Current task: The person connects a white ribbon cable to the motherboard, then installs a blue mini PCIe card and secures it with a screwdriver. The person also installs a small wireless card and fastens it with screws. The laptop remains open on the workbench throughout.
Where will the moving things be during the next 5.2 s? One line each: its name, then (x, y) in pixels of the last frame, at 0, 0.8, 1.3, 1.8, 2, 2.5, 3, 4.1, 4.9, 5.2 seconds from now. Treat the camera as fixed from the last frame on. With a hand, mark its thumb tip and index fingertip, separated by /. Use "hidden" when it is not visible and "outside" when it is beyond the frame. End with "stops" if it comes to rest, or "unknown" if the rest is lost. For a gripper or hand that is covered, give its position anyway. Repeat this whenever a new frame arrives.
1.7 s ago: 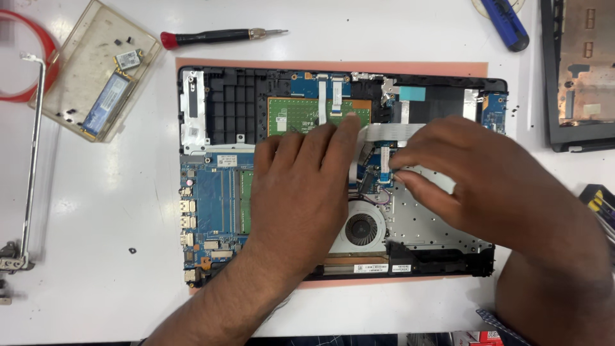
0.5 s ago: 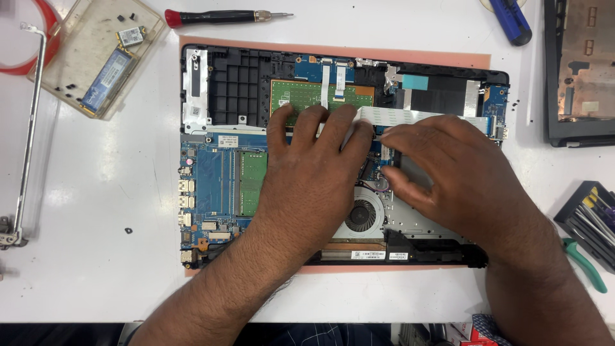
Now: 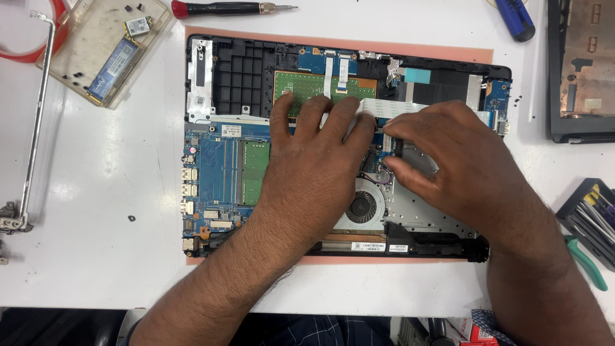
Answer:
left hand: (348, 153)/(363, 122) (347, 152)/(366, 120) (347, 149)/(366, 119) (367, 145)/(379, 125) (366, 151)/(377, 131) (374, 145)/(380, 133) (373, 142)/(381, 128) (365, 142)/(376, 123) (355, 128)/(381, 93) (352, 127)/(383, 96)
right hand: (387, 172)/(390, 128) (387, 175)/(388, 129) (387, 170)/(389, 126) (399, 167)/(401, 131) (412, 191)/(401, 172) (405, 179)/(398, 154) (395, 166)/(400, 143) (394, 200)/(384, 157) (389, 201)/(389, 149) (393, 193)/(395, 152)

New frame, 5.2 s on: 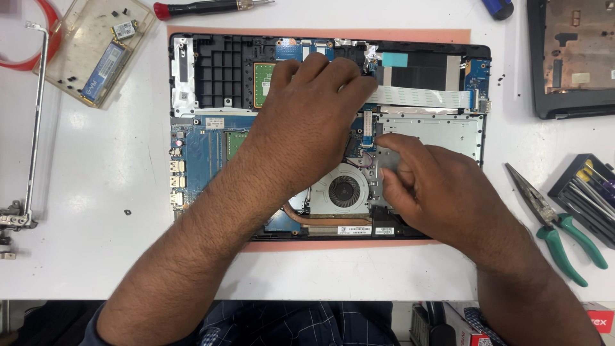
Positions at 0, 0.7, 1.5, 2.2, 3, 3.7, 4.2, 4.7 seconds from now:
small blue connector board with short white ribbon cable: hidden hidden (382, 83) (383, 86) (396, 67) (429, 38) (459, 47) (390, 67)
left hand: (340, 117)/(367, 84) (342, 106)/(369, 81) (334, 128)/(371, 97) (355, 161)/(386, 124) (374, 140)/(387, 130) (380, 120)/(393, 104) (365, 107)/(365, 74) (351, 122)/(356, 89)
right hand: (384, 180)/(383, 140) (418, 132)/(416, 116) (407, 70)/(405, 56) (392, 92)/(401, 65) (398, 68)/(412, 48) (447, 5)/outside (478, 26)/outside (401, 69)/(401, 41)

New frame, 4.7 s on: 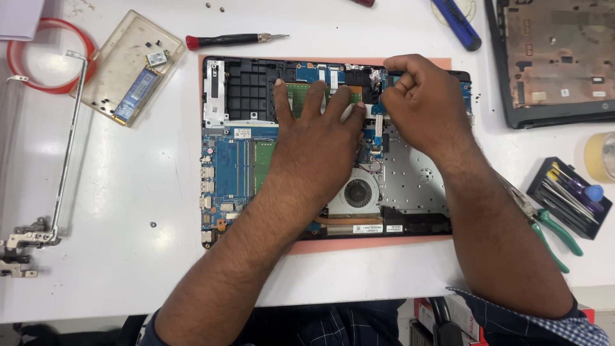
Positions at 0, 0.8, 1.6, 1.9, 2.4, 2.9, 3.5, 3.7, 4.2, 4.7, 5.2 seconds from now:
small blue connector board with short white ribbon cable: (382, 91) (388, 93) (386, 89) (387, 87) (389, 95) (385, 101) (393, 104) (385, 111) (380, 116) stops
left hand: (353, 138)/(355, 109) (367, 161)/(372, 133) (363, 168)/(373, 138) (367, 169)/(377, 135) (358, 177)/(372, 151) (354, 181)/(369, 152) (373, 174)/(371, 148) (373, 177)/(370, 149) (375, 177)/(370, 148) (375, 181)/(376, 143) (355, 180)/(373, 140)
right hand: (392, 93)/(390, 69) (389, 83)/(394, 63) (390, 85)/(393, 62) (388, 80)/(392, 59) (398, 92)/(397, 76) (395, 99)/(393, 79) (400, 101)/(404, 81) (394, 113)/(397, 95) (384, 118)/(390, 101) (384, 124)/(389, 99) (382, 133)/(380, 92)

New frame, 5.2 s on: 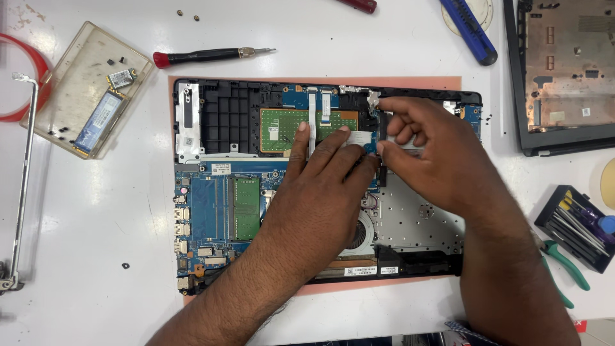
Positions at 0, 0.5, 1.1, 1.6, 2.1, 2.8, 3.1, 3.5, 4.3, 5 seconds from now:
small blue connector board with short white ribbon cable: (380, 132) (380, 136) (381, 129) (392, 124) (403, 142) (394, 156) stops
left hand: (349, 201)/(370, 160) (346, 198)/(370, 162) (345, 192)/(367, 156) (342, 200)/(364, 182) (342, 217)/(362, 193) (361, 220)/(365, 207) (365, 224)/(373, 205) (363, 221)/(371, 202) stops
right hand: (380, 151)/(379, 105) (386, 174)/(377, 117) (387, 153)/(382, 107) (406, 144)/(403, 103) (413, 157)/(410, 117) (404, 171)/(400, 134) (402, 174)/(397, 135) stops

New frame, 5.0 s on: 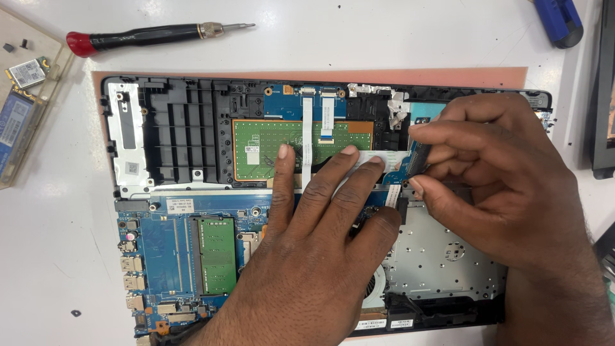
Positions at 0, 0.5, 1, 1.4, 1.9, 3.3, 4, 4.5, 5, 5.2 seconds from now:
small blue connector board with short white ribbon cable: (411, 161) (408, 160) (403, 154) (399, 152) (401, 153) (399, 155) (406, 147) stops
left hand: (370, 248)/(384, 224) (369, 246)/(382, 222) (370, 246)/(380, 223) (366, 246)/(381, 222) (374, 245)/(385, 221) (349, 241)/(379, 197) outside unknown
right hand: (423, 182)/(419, 134) (422, 184)/(411, 134) (414, 175)/(408, 123) (406, 180)/(403, 128) (405, 180)/(408, 126) (393, 210)/(386, 119) (560, 217)/(581, 197) (471, 256)/(473, 246) (562, 250)/(572, 241) (557, 243)/(552, 234)

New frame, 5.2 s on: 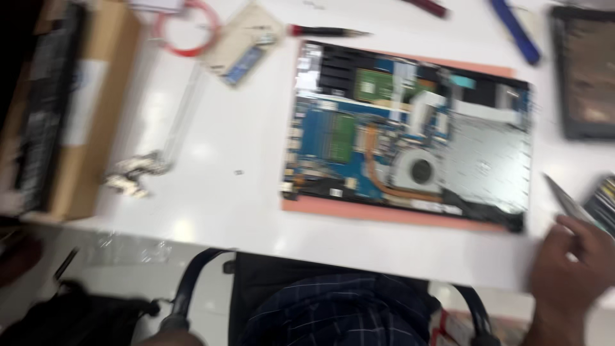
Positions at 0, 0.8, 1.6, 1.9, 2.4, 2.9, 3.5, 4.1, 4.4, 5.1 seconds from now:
black screwdriver with red cap: (327, 32) (327, 32) outside (262, 5) (283, 4) (269, 60) (307, 107) (360, 20) (361, 45) (358, 66)
blue mini PCIe SSD card: (244, 64) (244, 64) (244, 64) (244, 64) (244, 64) (260, 76) (278, 61) (300, 42) (315, 66) (313, 85)
left hand: (256, 257)/(238, 236) (253, 195)/(239, 179) (259, 175)/(248, 155) (259, 176)/(249, 158) (261, 178)/(253, 160) (262, 174)/(255, 159) (257, 155)/(238, 123) (301, 76)/(296, 63) (308, 95)/(305, 79) (301, 109)/(306, 94)
right hand: (563, 234)/(558, 226) (484, 34)/(483, 21) (328, 6)/outside (268, 24)/outside (286, 28)/(275, 19) (274, 93)/(263, 70) (310, 124)/(296, 113) (333, 33)/(333, 8) (333, 61)/(331, 45) (326, 80)/(328, 73)

